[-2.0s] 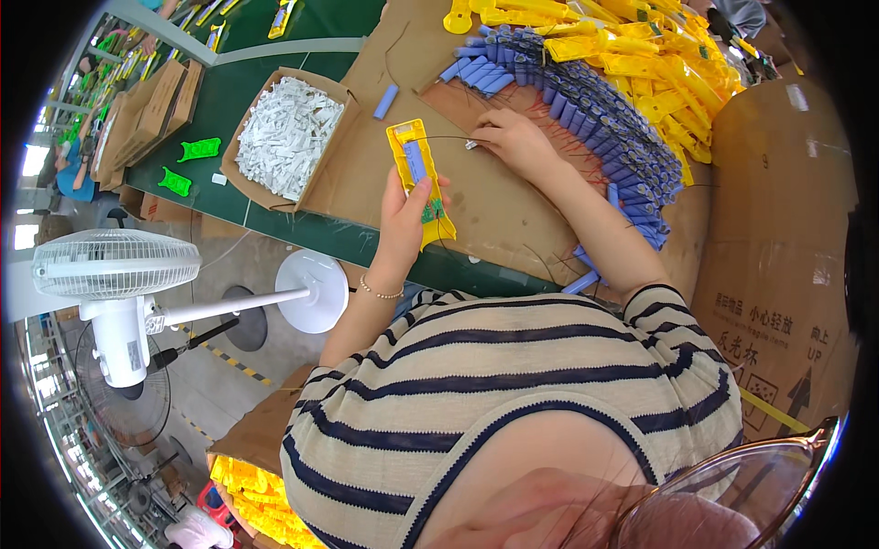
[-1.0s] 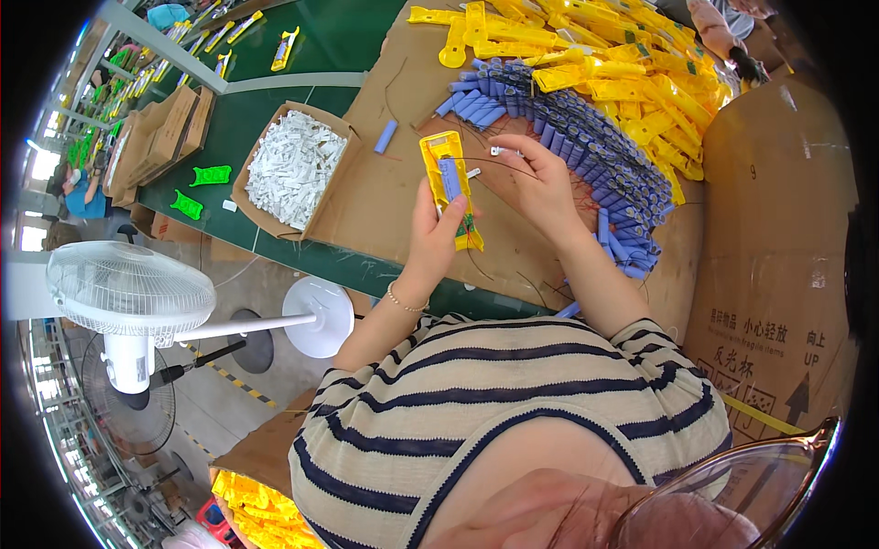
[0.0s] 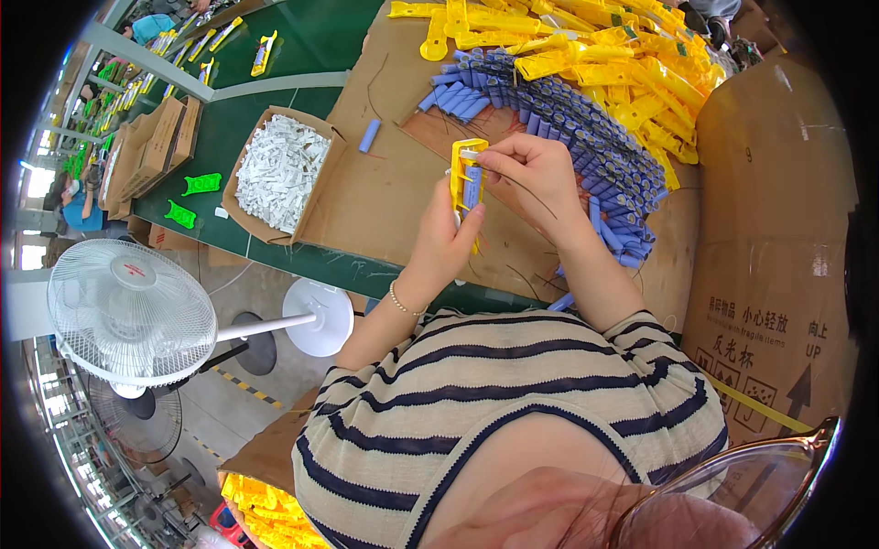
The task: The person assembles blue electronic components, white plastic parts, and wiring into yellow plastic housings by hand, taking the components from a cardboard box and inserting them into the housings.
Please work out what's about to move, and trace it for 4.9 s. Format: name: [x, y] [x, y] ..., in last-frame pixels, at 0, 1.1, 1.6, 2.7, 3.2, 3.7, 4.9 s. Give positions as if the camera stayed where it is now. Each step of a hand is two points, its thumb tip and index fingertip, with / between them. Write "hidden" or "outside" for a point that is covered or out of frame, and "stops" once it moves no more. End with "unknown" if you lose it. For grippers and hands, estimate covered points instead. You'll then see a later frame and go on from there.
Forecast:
yellow plastic housing: [467, 189] [478, 211] [424, 152] [314, 37] [308, 45] stops
yellow plastic housing: hidden hidden hidden hidden [581, 8] [433, 111] [495, 173]
left hand: [476, 209]/[466, 184] [486, 221]/[479, 201] [434, 180]/[450, 156] [315, 44]/[305, 30] [487, 54]/outside [397, 113]/[448, 71] [492, 188]/[495, 161]
right hand: [484, 158]/[482, 157] [488, 148]/[488, 130] [468, 196]/[462, 160] [627, 39]/[607, 23] [565, 37]/outside [500, 247]/[460, 178] [521, 198]/[511, 201]

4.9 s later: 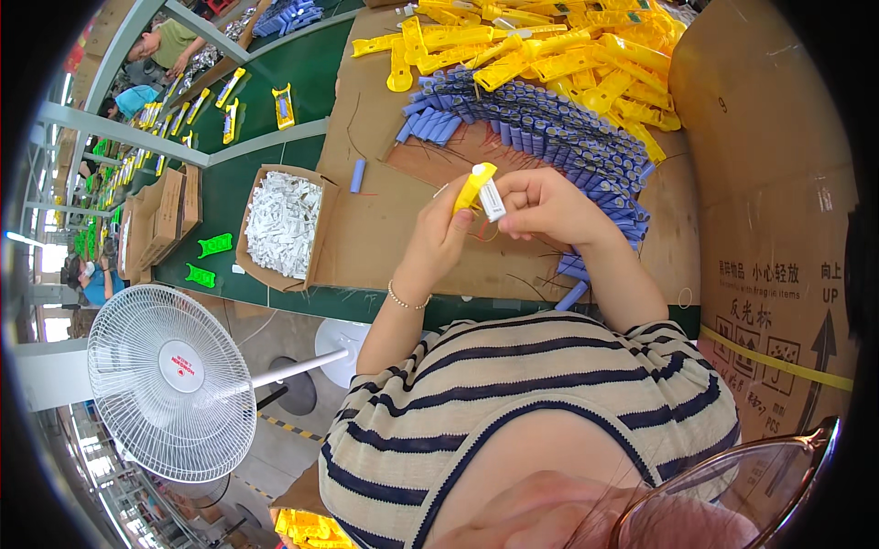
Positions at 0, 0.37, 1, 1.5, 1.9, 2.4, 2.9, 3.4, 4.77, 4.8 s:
yellow plastic housing: [472, 189] [489, 210] [493, 202] [477, 205] [453, 192] [413, 214] [407, 230] [417, 222] [475, 217] [475, 216]
blue cylindrical battery: hidden hidden hidden hidden hidden hidden hidden [474, 149] [481, 211] [482, 210]
left hand: [472, 205]/[472, 177] [475, 209]/[501, 209] [476, 199]/[482, 190] [470, 206]/[476, 177] [459, 204]/[442, 170] [428, 224]/[408, 195] [421, 239]/[404, 208] [429, 233]/[412, 201] [487, 239]/[474, 189] [487, 239]/[475, 190]
right hand: [496, 210]/[489, 215] [505, 172]/[502, 146] [494, 185]/[489, 156] [497, 171]/[495, 155] [480, 207]/[484, 207] [444, 243]/[445, 240] [464, 131]/[451, 125] [486, 154]/[469, 130] [480, 207]/[471, 178] [480, 206]/[471, 177]

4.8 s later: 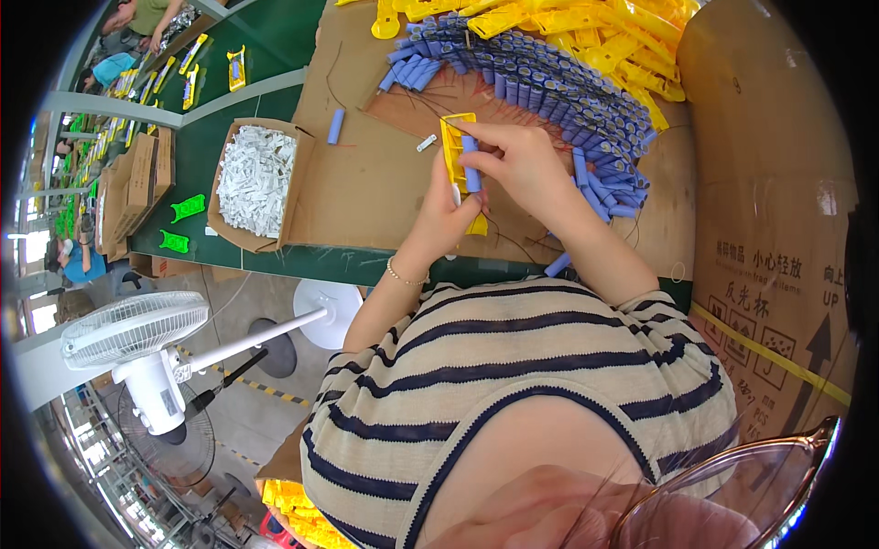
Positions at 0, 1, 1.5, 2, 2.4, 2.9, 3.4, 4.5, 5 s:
yellow plastic housing: [463, 170] [459, 180] [375, 190] [412, 174] [445, 171] [448, 173] [457, 195] [280, 42] [261, 46]
blue cylindrical battery: [471, 163] [457, 160] [363, 174] [417, 178] [447, 179] [451, 178] [457, 184] [279, 38] [270, 42]
small white plastic clip: [426, 143] [426, 143] [426, 144] [440, 141] [454, 145] [455, 141] [446, 146] hidden hidden
left hand: [475, 195]/[463, 142] [459, 173]/[466, 148] [376, 186]/[372, 166] [430, 192]/[411, 166] [455, 199]/[432, 166] [456, 200]/[440, 168] [464, 205]/[457, 177] [282, 38]/[278, 48] [287, 49]/[267, 29]
right hand: [469, 159]/[460, 128] [444, 155]/[437, 137] [440, 145]/[436, 135] [458, 143]/[455, 131] [474, 149]/[468, 138] [471, 139]/[469, 137] [459, 145]/[475, 132] [583, 184]/[568, 142] outside

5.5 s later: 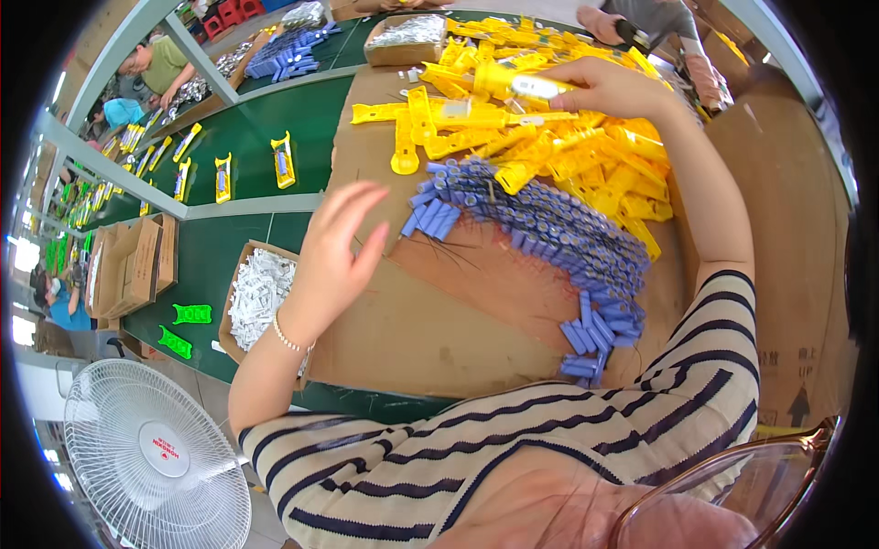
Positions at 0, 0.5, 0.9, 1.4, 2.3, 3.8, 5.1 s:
yellow plastic housing: [515, 85] [535, 207] [453, 239] [438, 230] [491, 276] [524, 303] [491, 300]
left hand: [382, 236]/[384, 194] [528, 248]/[527, 185] [457, 291]/[468, 219] [458, 271]/[445, 223] [490, 301]/[489, 269] [521, 328]/[518, 286] [502, 318]/[493, 281]
right hand: [551, 100]/[537, 77] [556, 248]/[528, 178] [484, 341]/[465, 301] [579, 345]/[588, 328] [575, 284]/[567, 260] [542, 272]/[533, 246] [520, 310]/[521, 299]

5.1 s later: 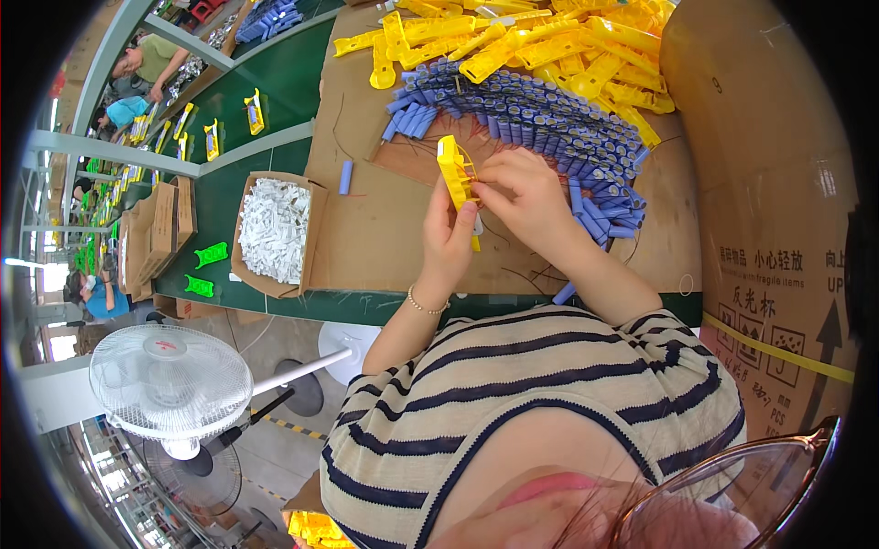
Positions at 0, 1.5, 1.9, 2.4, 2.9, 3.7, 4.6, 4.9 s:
yellow plastic housing: [457, 185] [408, 205] [448, 193] [442, 190] [441, 186] [458, 200] [462, 206] [459, 210]
blue cylindrical battery: hidden [447, 176] [462, 193] [453, 189] [460, 183] [459, 187] [456, 190] [454, 195]
left hand: [469, 202]/[459, 168] [424, 218]/[414, 195] [468, 218]/[448, 174] [471, 215]/[442, 169] [468, 205]/[444, 167] [474, 217]/[462, 179] [467, 214]/[468, 184] [462, 220]/[466, 200]
right hand: [482, 189]/[483, 179] [450, 177]/[446, 160] [465, 190]/[462, 183] [454, 191]/[449, 173] [463, 186]/[458, 161] [459, 171]/[459, 143] [447, 189]/[444, 176] [449, 201]/[439, 195]

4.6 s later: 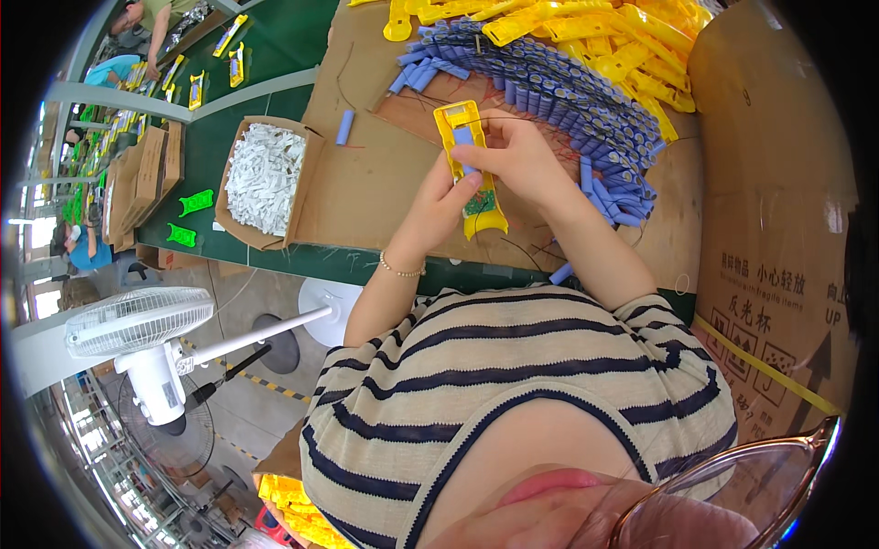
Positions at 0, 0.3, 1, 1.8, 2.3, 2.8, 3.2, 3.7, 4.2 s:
yellow plastic housing: [470, 167] [477, 169] [508, 175] [511, 172] [495, 167] [489, 165] [485, 164] [479, 159] [487, 186]
blue cylindrical battery: [466, 150] [473, 152] [507, 161] [509, 160] [495, 165] [489, 165] [485, 164] [475, 162] [476, 176]
small white plastic clip: hidden hidden hidden [283, 151] [342, 149] [354, 120] [418, 127] [461, 128] [468, 132]
left hand: [474, 176]/[478, 146] [468, 182]/[474, 162] [306, 149]/[301, 145] [286, 154]/[283, 150] [331, 154]/[314, 152] [345, 117]/[340, 94] [411, 134]/[406, 114] [438, 137]/[435, 122] [462, 139]/[453, 124]
right hand: [458, 147]/[454, 134] [458, 160]/[446, 153] [477, 161]/[464, 152] [481, 161]/[469, 152] [468, 176]/[455, 143] [485, 171]/[474, 136] [483, 173]/[474, 138] [474, 173]/[471, 135] [478, 182]/[470, 158]

